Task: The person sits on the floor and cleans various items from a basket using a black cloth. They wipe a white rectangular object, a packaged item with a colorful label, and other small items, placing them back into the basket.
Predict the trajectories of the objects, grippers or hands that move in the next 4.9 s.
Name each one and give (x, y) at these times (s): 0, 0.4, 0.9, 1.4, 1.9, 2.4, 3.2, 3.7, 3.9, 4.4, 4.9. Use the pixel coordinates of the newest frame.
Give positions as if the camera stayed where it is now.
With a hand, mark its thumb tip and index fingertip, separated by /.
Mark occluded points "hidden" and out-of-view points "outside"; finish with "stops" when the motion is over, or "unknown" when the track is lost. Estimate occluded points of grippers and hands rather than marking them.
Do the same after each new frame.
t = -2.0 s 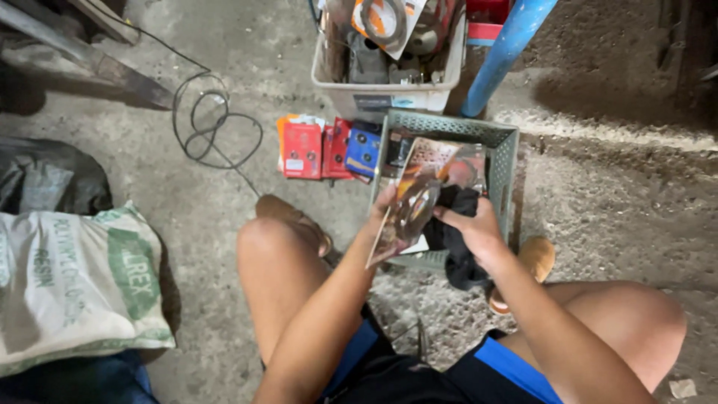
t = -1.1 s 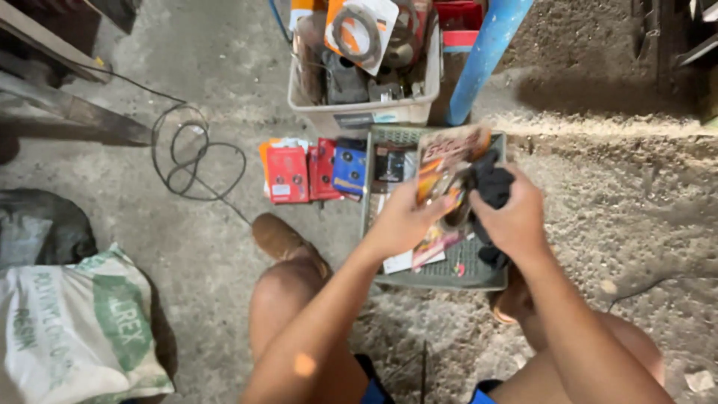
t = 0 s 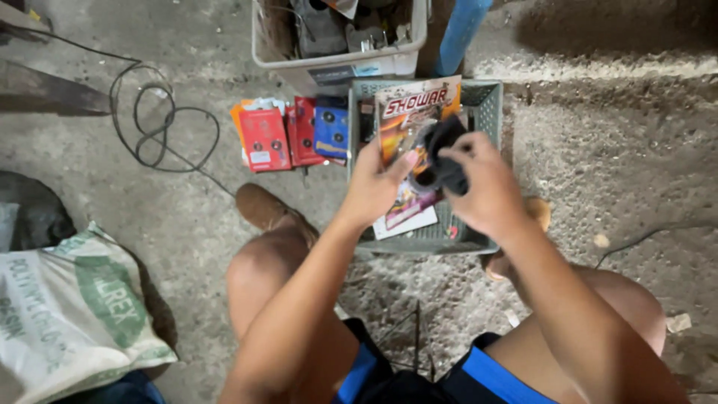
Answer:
black cloth: (445, 157) (446, 156) (434, 175) (442, 206) (482, 155) (476, 184) (412, 202) (418, 178) (457, 149) (474, 134) (460, 137)
colorful Showar clutch plate package: (413, 146) (429, 129) (397, 127) (403, 108) (403, 129) (430, 124) (432, 146) (441, 142) (410, 190) (410, 181) (397, 155)
left hand: (414, 160)/(415, 134) (429, 158)/(424, 122) (397, 141)/(386, 107) (396, 136)/(383, 104) (379, 128)/(372, 112) (452, 179)/(425, 145) (441, 174)/(439, 141) (385, 169)/(384, 151) (381, 173)/(380, 157) (374, 177)/(374, 167) (372, 177)/(372, 171)
right hand: (447, 183)/(448, 157) (449, 190)/(446, 162) (433, 199)/(423, 169) (429, 191)/(428, 165) (452, 135)/(475, 119) (457, 141)/(473, 141) (387, 216)/(407, 173) (403, 198)/(411, 154) (436, 152)/(450, 114) (463, 130)/(470, 114) (444, 139)/(450, 119)

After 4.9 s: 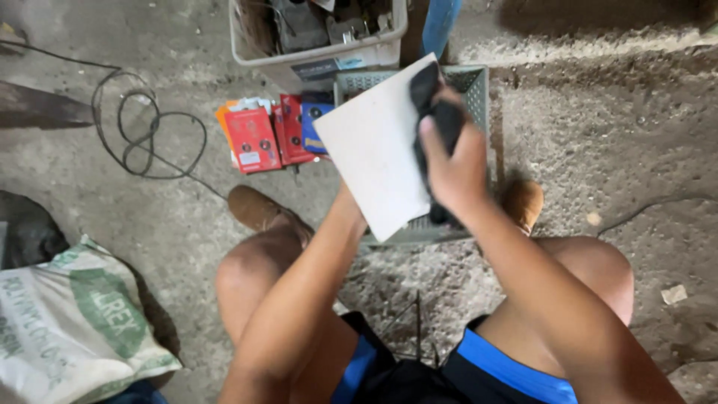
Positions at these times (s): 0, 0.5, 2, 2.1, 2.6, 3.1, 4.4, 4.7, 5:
black cloth: (435, 126) (452, 117) (450, 202) (450, 199) (478, 194) (480, 135) (441, 162) (436, 176) (434, 190)
colorful Showar clutch plate package: (379, 148) (364, 129) (406, 133) (403, 133) (409, 132) (396, 121) (400, 149) (403, 148) (407, 141)
left hand: (356, 171)/(355, 165) (353, 167)/(353, 166) (415, 158)/(397, 149) (419, 157)/(395, 147) (381, 128)/(365, 107) (388, 142)/(371, 113) (399, 174)/(395, 150) (402, 171)/(399, 151) (402, 169)/(397, 153)
right hand: (419, 128)/(425, 108) (432, 139)/(438, 110) (410, 151)/(426, 157) (412, 150)/(427, 156) (439, 144)/(453, 145) (462, 126)/(465, 109) (408, 159)/(428, 137) (415, 154)/(432, 129) (418, 149)/(428, 142)

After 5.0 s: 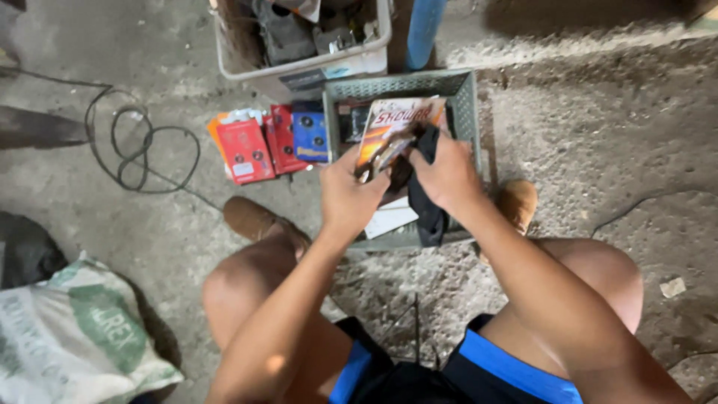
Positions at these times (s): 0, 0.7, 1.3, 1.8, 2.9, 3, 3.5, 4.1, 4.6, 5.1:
black cloth: (426, 191) (429, 234) (438, 211) (460, 207) (435, 218) (434, 202) (436, 231) (438, 216) (414, 240) (413, 254)
colorful Showar clutch plate package: (397, 144) (405, 140) (397, 133) (374, 142) (379, 132) (391, 124) (414, 154) (425, 141) (416, 138) (416, 138)
colorful Showar clutch plate package: (362, 220) (362, 220) (362, 220) (362, 220) (362, 220) (362, 220) (362, 220) (362, 220) (362, 220) (342, 142)
left hand: (392, 172)/(387, 156) (399, 174)/(386, 150) (391, 156)/(377, 126) (358, 153)/(347, 124) (349, 132)/(318, 95) (358, 144)/(345, 122) (382, 192)/(383, 194) (398, 174)/(390, 168) (374, 222)/(366, 221) (355, 216)/(363, 221)
right hand: (409, 151)/(419, 143) (412, 148)/(390, 159) (412, 154)/(419, 165) (426, 148)/(424, 131) (440, 159)/(430, 155) (443, 160)/(441, 162) (447, 193)/(447, 195) (459, 179)/(459, 185) (413, 207)/(416, 212) (405, 220)/(410, 219)

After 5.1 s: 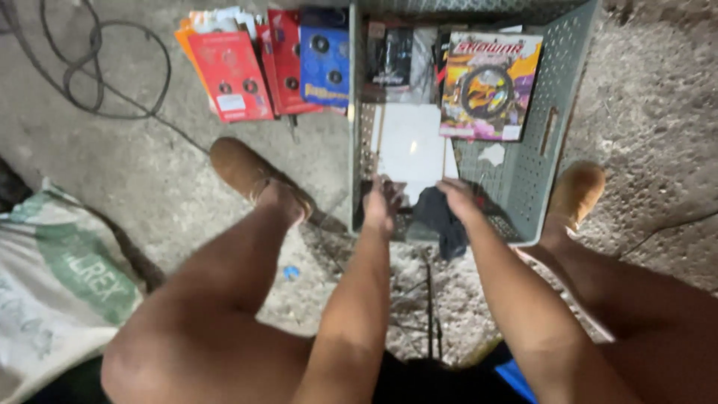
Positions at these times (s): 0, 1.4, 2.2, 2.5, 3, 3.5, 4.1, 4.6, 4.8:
black cloth: (440, 221) (557, 277) (590, 206) (559, 184) (570, 200) (554, 170) (571, 187) (584, 201) (545, 195)
colorful Showar clutch plate package: (409, 144) (529, 197) (628, 265) (590, 213) (556, 226) (587, 245) (591, 268) (588, 327) (608, 381)
left hand: (380, 172)/(389, 177) (392, 73)/(393, 78) (488, 155)/(464, 198) (488, 178)/(465, 207) (474, 171)/(451, 204) (479, 176)/(456, 206) (485, 173)/(458, 202) (470, 171)/(443, 212) (456, 162)/(431, 205)
right hand: (439, 181)/(444, 178) (594, 176)/(541, 178) (620, 136)/(655, 93) (544, 168)/(540, 154) (571, 119)/(600, 80) (566, 125)/(564, 113) (576, 125)/(576, 113) (588, 123)/(590, 113) (552, 145)/(551, 137)

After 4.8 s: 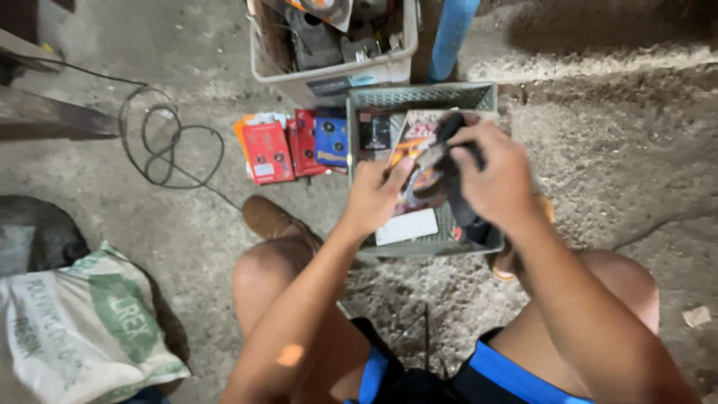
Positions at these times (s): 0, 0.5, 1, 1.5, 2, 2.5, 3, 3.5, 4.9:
black cloth: (460, 174) (464, 177) (470, 189) (448, 166) (483, 169) (452, 138) (479, 122) (497, 125) (512, 137)
colorful Showar clutch plate package: (429, 157) (429, 153) (423, 165) (419, 156) (426, 157) (410, 152) (409, 151) (415, 152) (421, 153)
left hand: (408, 160)/(400, 191) (395, 157)/(397, 188) (406, 161)/(405, 193) (396, 155)/(397, 186) (398, 157)/(397, 180) (382, 146)/(391, 171) (375, 143)/(383, 167) (384, 149)/(391, 169) (393, 154)/(397, 171)
right hand: (455, 147)/(453, 142) (459, 138)/(456, 131) (465, 130)/(474, 117) (450, 142)/(450, 132) (504, 121)/(509, 103) (432, 195)/(448, 105) (500, 125)/(513, 113) (487, 144)/(509, 109) (584, 93)/(550, 93)

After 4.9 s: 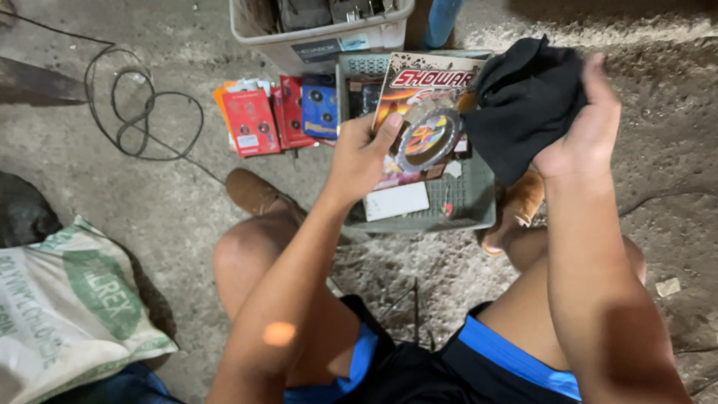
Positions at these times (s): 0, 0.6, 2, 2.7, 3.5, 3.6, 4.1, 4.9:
black cloth: (522, 107) (495, 96) (487, 125) (489, 141) (476, 164) (471, 170) (475, 196) (477, 142)
colorful Showar clutch plate package: (424, 121) (419, 133) (417, 162) (428, 169) (452, 141) (449, 142) (463, 157) (424, 141)
left hand: (394, 121)/(397, 141) (396, 126)/(391, 161) (402, 156)/(382, 184) (413, 164)/(387, 187) (419, 171)/(424, 157) (420, 173)/(427, 154) (424, 189)/(442, 164) (386, 128)/(389, 160)
right hand: (605, 59)/(568, 58) (441, 142)/(465, 126) (445, 176)/(474, 166) (453, 187)/(471, 179) (470, 156)/(472, 150) (472, 152)/(472, 148) (465, 163)/(468, 152) (452, 161)/(459, 130)

